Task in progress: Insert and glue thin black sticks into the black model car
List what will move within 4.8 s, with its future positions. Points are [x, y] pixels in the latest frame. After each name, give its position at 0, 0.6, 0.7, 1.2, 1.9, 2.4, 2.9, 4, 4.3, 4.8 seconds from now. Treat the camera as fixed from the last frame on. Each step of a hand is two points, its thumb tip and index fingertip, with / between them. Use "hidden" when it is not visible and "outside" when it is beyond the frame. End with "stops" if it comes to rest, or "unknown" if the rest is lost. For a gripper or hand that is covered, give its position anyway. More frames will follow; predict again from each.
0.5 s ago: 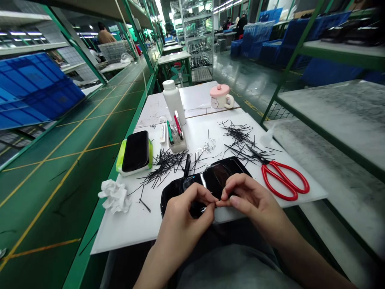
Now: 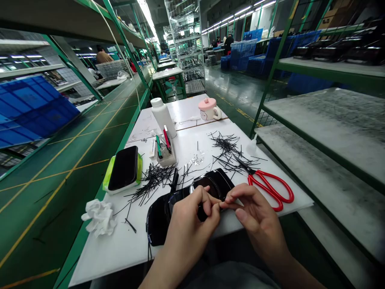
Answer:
black model car: [189, 199] [189, 199] [189, 199] [189, 199] [201, 200] [203, 201] [204, 197] [197, 212] stops
crumpled white tissue: [99, 218] [99, 218] [99, 218] [99, 218] [99, 218] [99, 218] [99, 218] [84, 233] [74, 242] [68, 265]
small white glue bottle with nozzle: [252, 148] [252, 148] [252, 148] [252, 148] [252, 148] [252, 148] [252, 148] [209, 171] [156, 204] [141, 216]
left hand: [215, 207]/[206, 218] [224, 206]/[212, 220] [225, 205]/[211, 221] [219, 213]/[214, 227] [205, 184]/[213, 180] [209, 181]/[216, 181] [205, 183]/[211, 180] [100, 228]/[92, 222] [89, 231]/[89, 221] [92, 240]/[94, 229]
right hand: [235, 208]/[232, 199] [259, 209]/[251, 201] [263, 207]/[251, 200] [245, 213]/[242, 200] [233, 169]/[228, 169] [248, 172]/[247, 168] [252, 178]/[251, 171] [203, 180]/[199, 167] [152, 218]/[150, 210] [139, 223]/[136, 220]

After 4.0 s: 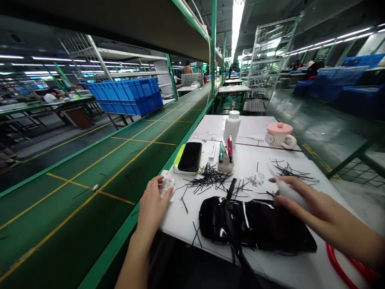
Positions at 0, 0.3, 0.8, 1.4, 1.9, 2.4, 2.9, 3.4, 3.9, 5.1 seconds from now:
crumpled white tissue: [167, 185] [166, 187] [171, 200] [175, 198] [142, 191] [153, 186] [165, 180] [195, 203] [165, 173] [174, 179]
small white glue bottle with nozzle: [291, 193] [225, 195] [204, 197] [202, 196] [220, 178] [259, 189] [288, 207] [288, 239] [279, 247] [267, 249]
left hand: [171, 187]/[165, 180] [168, 185]/[167, 179] [174, 193]/[175, 186] [173, 200]/[168, 210] [138, 192]/[131, 198] [149, 181]/[144, 184] [163, 173]/[159, 175] [194, 191]/[192, 185] [164, 177]/[168, 171] [248, 247]/[219, 228]
right hand: [280, 199]/[271, 184] [220, 204]/[215, 196] [203, 202]/[198, 197] [203, 201]/[198, 199] [221, 186]/[212, 176] [253, 195]/[243, 186] [280, 219]/[269, 213] [279, 251]/[255, 243] [272, 256]/[250, 250] [264, 268]/[246, 262]

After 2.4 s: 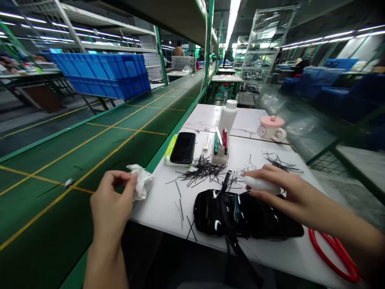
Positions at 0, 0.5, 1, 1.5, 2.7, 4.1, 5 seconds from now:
crumpled white tissue: [140, 181] [154, 174] [188, 198] [154, 166] [164, 173] stops
small white glue bottle with nozzle: [262, 185] [295, 202] [300, 239] [291, 247] [277, 250] [286, 243] [323, 180]
left hand: [136, 175]/[129, 179] [153, 167]/[148, 169] [188, 186]/[186, 179] [153, 171]/[158, 164] [256, 250]/[225, 232] [246, 226]/[213, 220] [204, 202]/[201, 194]
right hand: [253, 190]/[242, 179] [281, 214]/[268, 207] [285, 249]/[256, 239] [277, 254]/[250, 245] [268, 266]/[245, 257] [264, 249]/[250, 242] [318, 181]/[319, 178]

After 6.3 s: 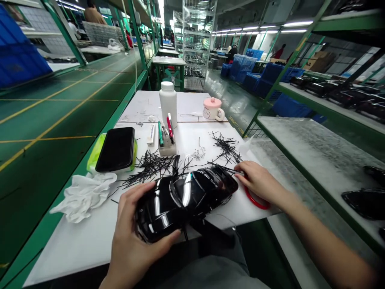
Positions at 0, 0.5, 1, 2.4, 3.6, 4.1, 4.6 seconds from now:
black model car: [188, 201] [194, 198] [201, 196] [198, 194] [192, 196] stops
long black brush-like tool: [232, 170] [264, 149] [281, 202] [270, 226] [237, 174] stops
thin black stick: hidden hidden hidden hidden [185, 230] [191, 230] [209, 208]
left hand: [172, 217]/[154, 185] [191, 213]/[164, 173] [208, 213]/[182, 166] [201, 209]/[224, 206] [192, 221]/[201, 207] [199, 222]/[206, 210] [210, 209]/[204, 195]
right hand: [237, 174]/[235, 174] [253, 159]/[251, 156] [253, 201]/[246, 196] [235, 235]/[236, 229] [207, 151]/[209, 151] [203, 153]/[206, 150] [216, 176]/[221, 184]

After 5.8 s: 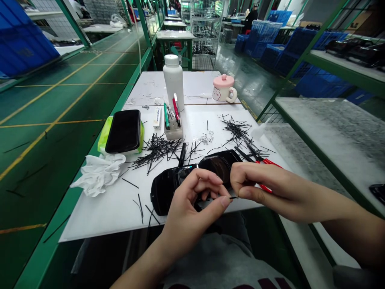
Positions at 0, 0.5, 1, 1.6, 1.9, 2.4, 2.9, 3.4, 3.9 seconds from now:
thin black stick: [233, 197] [231, 196] [229, 195] [230, 198] [231, 198] [250, 225] [245, 219] [230, 218] [219, 215]
left hand: [231, 197]/[221, 188] [227, 195]/[219, 189] [221, 193]/[220, 191] [215, 191]/[222, 193] [217, 192]/[216, 191] [210, 188]/[213, 182] [209, 187]/[213, 181] [191, 178]/[192, 172] [175, 171]/[171, 167]
right hand: [236, 193]/[245, 202] [233, 189]/[239, 195] [235, 193]/[238, 202] [240, 200]/[246, 209] [228, 194]/[220, 191] [228, 204]/[227, 213] [219, 208]/[217, 213] [213, 206]/[210, 209] [209, 204]/[205, 202]

